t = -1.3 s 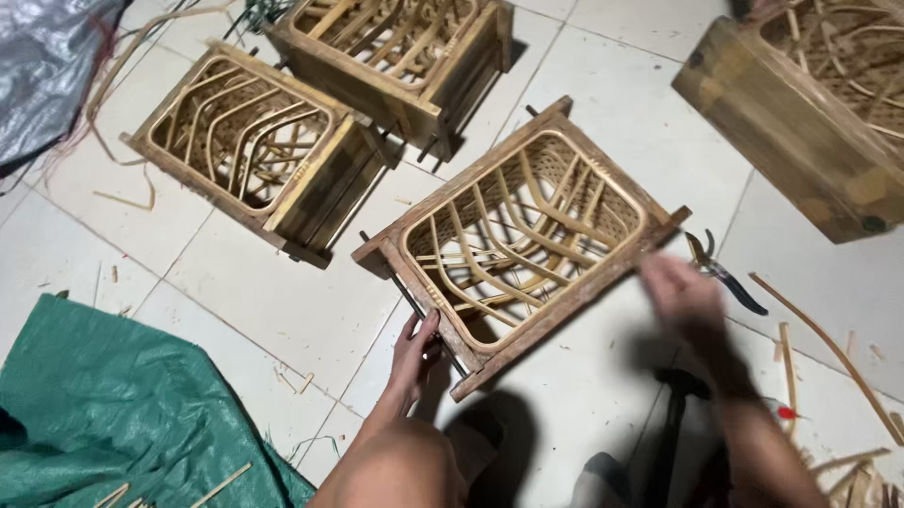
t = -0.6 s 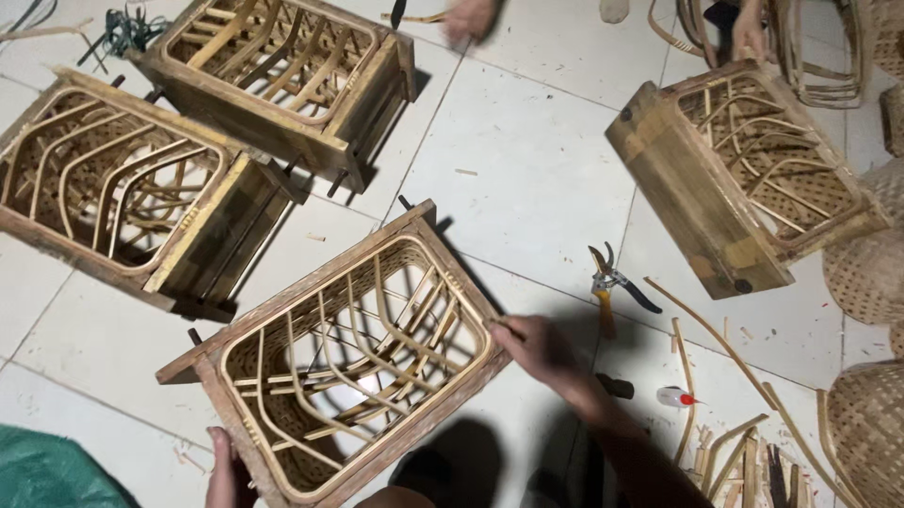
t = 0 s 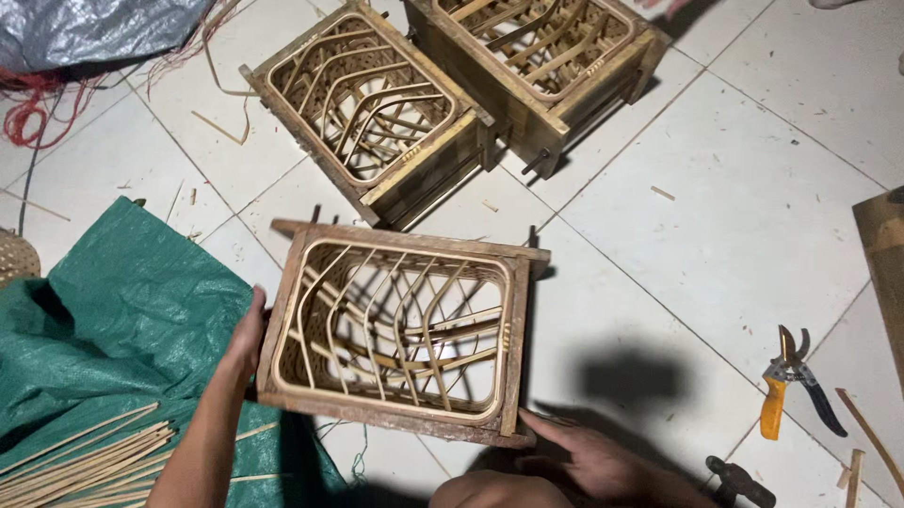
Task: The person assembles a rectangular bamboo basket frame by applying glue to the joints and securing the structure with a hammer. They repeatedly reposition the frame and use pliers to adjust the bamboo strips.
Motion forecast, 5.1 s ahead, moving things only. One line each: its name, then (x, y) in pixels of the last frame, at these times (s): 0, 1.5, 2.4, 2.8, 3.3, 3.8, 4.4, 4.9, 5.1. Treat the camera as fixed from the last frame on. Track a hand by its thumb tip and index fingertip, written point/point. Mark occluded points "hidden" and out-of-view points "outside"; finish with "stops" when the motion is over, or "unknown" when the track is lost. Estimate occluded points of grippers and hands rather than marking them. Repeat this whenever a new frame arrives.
brown wooden mold with bamboo basket: (400, 336) (372, 302) (421, 271) (369, 263) (353, 283) (344, 245) (407, 228) (333, 205) (333, 205)
yellowish wooden mold with bamboo basket: (370, 113) (375, 76) (469, 75) (528, 58) (513, 94) stops
orange and black pruning shears: (791, 378) (791, 378) (791, 378) (791, 378) (791, 378) (791, 378) (802, 357) (762, 337) (810, 366)
left hand: (259, 288)/(291, 308) (427, 163)/(396, 149) (513, 126)/(500, 114) (602, 142)/(587, 113) (472, 357)/(432, 361) (401, 324)/(392, 317) (427, 262)/(395, 227) (676, 288)/(688, 220) (757, 277)/(794, 218)
right hand: (529, 461)/(511, 405) (470, 376)/(474, 360) (471, 356)/(479, 341) (457, 362)/(468, 343) (438, 360)/(448, 347) (414, 308)/(447, 314) (776, 377)/(806, 347) (745, 355)/(801, 327) (816, 387)/(843, 372)

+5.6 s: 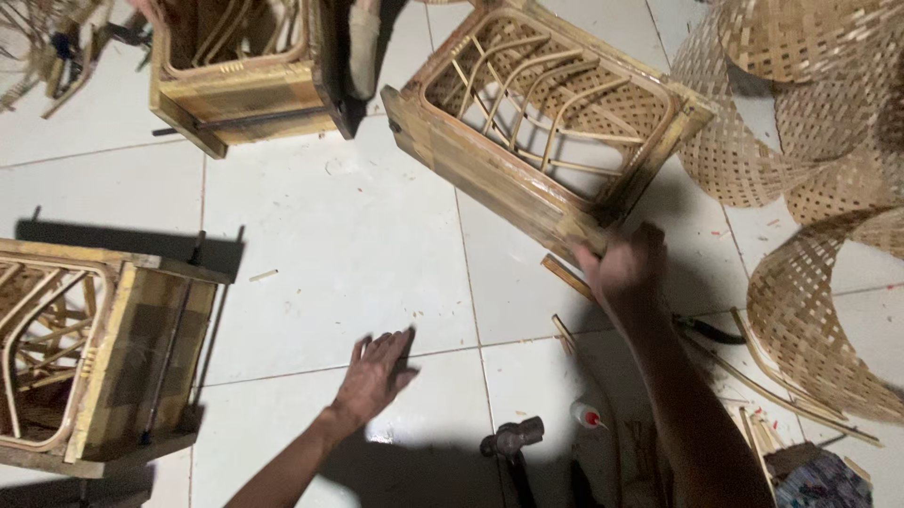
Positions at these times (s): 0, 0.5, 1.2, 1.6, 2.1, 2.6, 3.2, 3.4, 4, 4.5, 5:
taped wooden mold with bamboo basket: (544, 120) (551, 129) (522, 190) (416, 294) (418, 414) (347, 434) (359, 451) (363, 451) (356, 460) (359, 469) (366, 468)
dark ball-peen hammer: (516, 456) (516, 456) (516, 456) (516, 456) (516, 456) (516, 456) (524, 447) (535, 445) (485, 460) (465, 409) (460, 361)
left hand: (415, 372)/(405, 326) (413, 395)/(403, 348) (405, 383)/(400, 356) (384, 455)/(364, 394) outside outside outside outside outside outside/(274, 495) outside/(268, 468)
right hand: (574, 245)/(617, 236) (459, 181)/(481, 126) (428, 243)/(458, 225) (405, 381)/(416, 381) (473, 485)/(520, 430) (476, 432)/(481, 401) (521, 484)/(526, 471) (528, 473)/(529, 471) (495, 502)/(494, 491) (474, 452)/(462, 412) (458, 407)/(459, 370)

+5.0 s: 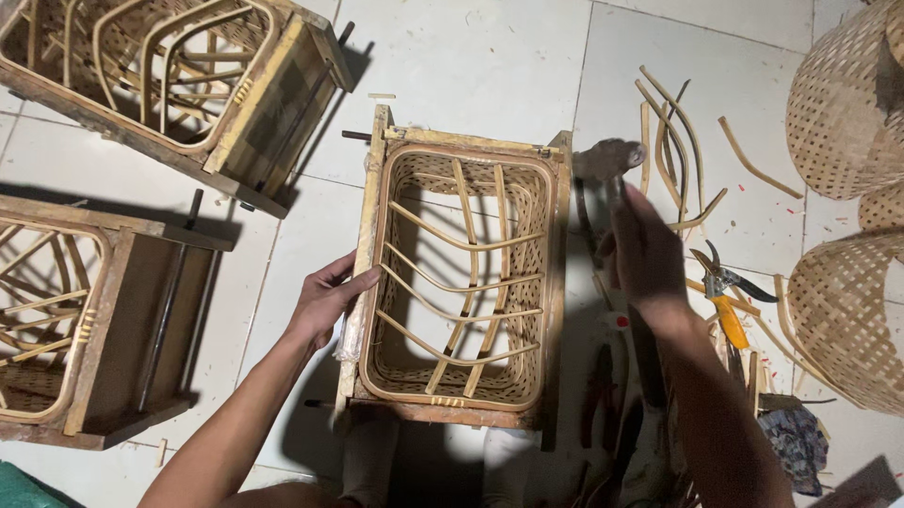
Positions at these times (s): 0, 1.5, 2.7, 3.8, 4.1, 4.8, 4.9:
taped wooden mold with bamboo basket: (459, 275) (456, 267) (465, 251) (453, 268) (446, 263) (445, 263) (441, 270)
dark ball-peen hammer: (613, 181) (569, 348) (388, 305) (524, 149) (602, 304) (484, 413) (527, 405)
left hand: (376, 275)/(366, 252) (363, 337)/(355, 306) (367, 341)/(355, 303) (364, 356)/(349, 318) (403, 406)/(405, 376) (395, 394)/(406, 378) (399, 397)/(402, 371)
right hand: (617, 206)/(609, 190) (571, 367)/(563, 356) (435, 319)/(424, 294) (533, 168)/(522, 164) (621, 351)/(606, 324) (498, 437)/(490, 396) (533, 430)/(532, 393)

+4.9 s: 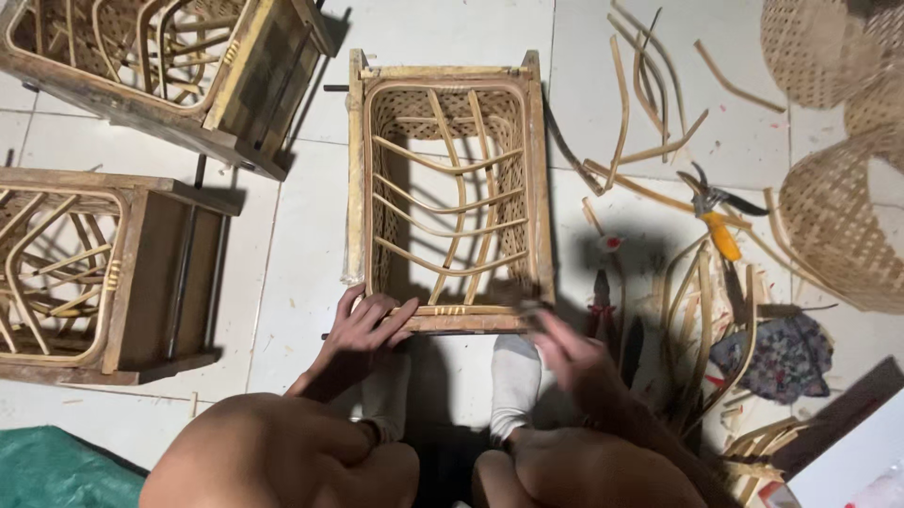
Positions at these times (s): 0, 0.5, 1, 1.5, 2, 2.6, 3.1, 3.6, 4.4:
taped wooden mold with bamboo basket: (448, 198) (456, 199) (446, 214) (442, 220) (442, 227) (435, 242) (429, 240) (432, 232) (443, 240)
dark ball-peen hammer: (537, 319) (579, 349) (567, 356) (570, 367) stops
red and black pliers: (600, 308) (600, 308) (600, 308) (600, 308) hidden hidden hidden (616, 341) (635, 308)
left hand: (417, 321)/(418, 292) (409, 325)/(407, 295) (367, 328)/(387, 305) (366, 326)/(388, 306) (425, 114)/(469, 89) (430, 130)/(472, 110) (430, 136)/(447, 123) (423, 119)/(430, 125) (450, 110)/(434, 129)
right hand: (545, 347)/(542, 316) (582, 368)/(595, 351) (564, 389)/(577, 366) (588, 320)/(592, 309) (475, 144)/(494, 148) (469, 142)/(471, 144) (551, 200)/(557, 177) (622, 384)/(637, 369) (621, 336)/(634, 308)

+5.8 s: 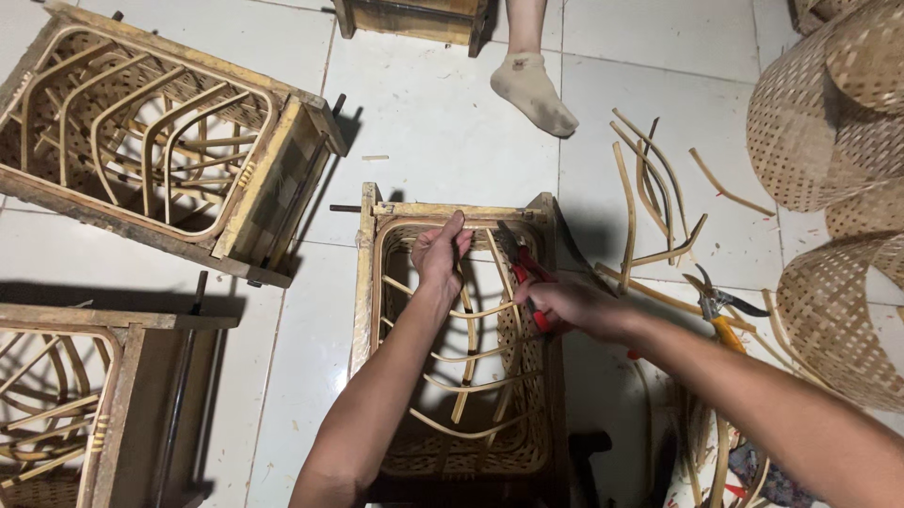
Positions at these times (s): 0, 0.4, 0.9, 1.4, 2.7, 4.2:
taped wooden mold with bamboo basket: (459, 346) (452, 345) (446, 350) (450, 311) (451, 326) (443, 331)
red and black pliers: (525, 275) (527, 295) (509, 291) (513, 299) (515, 270) (624, 364)
left hand: (458, 215)/(444, 229) (457, 213)/(453, 226) (487, 218)/(494, 201) (505, 200)/(479, 219) (402, 212)/(388, 196) (295, 411)/(293, 390)
right hand: (528, 293)/(518, 304) (531, 312)/(512, 310) (507, 298)/(492, 285) (508, 293)/(506, 300) (524, 302)/(513, 302) (615, 398)/(625, 389)

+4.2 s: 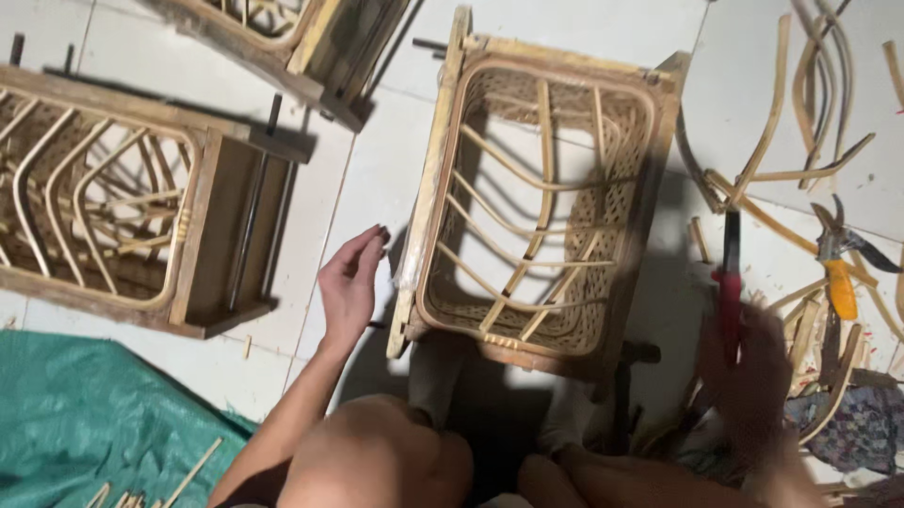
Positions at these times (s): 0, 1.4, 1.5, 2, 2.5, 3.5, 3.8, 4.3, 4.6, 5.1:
taped wooden mold with bamboo basket: (534, 209) (550, 227) (551, 228) (548, 236) (535, 220) (540, 230) (544, 226) (545, 232) (543, 226) (559, 223)
dark ball-peen hammer: (626, 381) (725, 354) (737, 328) (726, 246) (651, 243) (680, 220) (680, 220) (680, 220) (680, 220) hidden
red and black pliers: (730, 289) (676, 355) (676, 355) (676, 355) hidden hidden hidden hidden hidden hidden
left hand: (377, 247)/(376, 231) (469, 335)/(486, 314) (451, 327)/(456, 299) (531, 133)/(547, 116) (542, 119)/(621, 104) (561, 110)/(609, 102) (570, 111)/(613, 95) (522, 87)/(568, 70) (529, 106)/(564, 80) (463, 158)/(453, 116)
right hand: (707, 320)/(721, 315) (719, 391)/(708, 395) (736, 355)/(717, 365) (723, 288)/(713, 291) (646, 255)/(632, 259) (604, 124)/(594, 131) (607, 104)/(602, 107) (550, 127)/(566, 139) (548, 110)/(549, 110) (668, 244)/(668, 224)

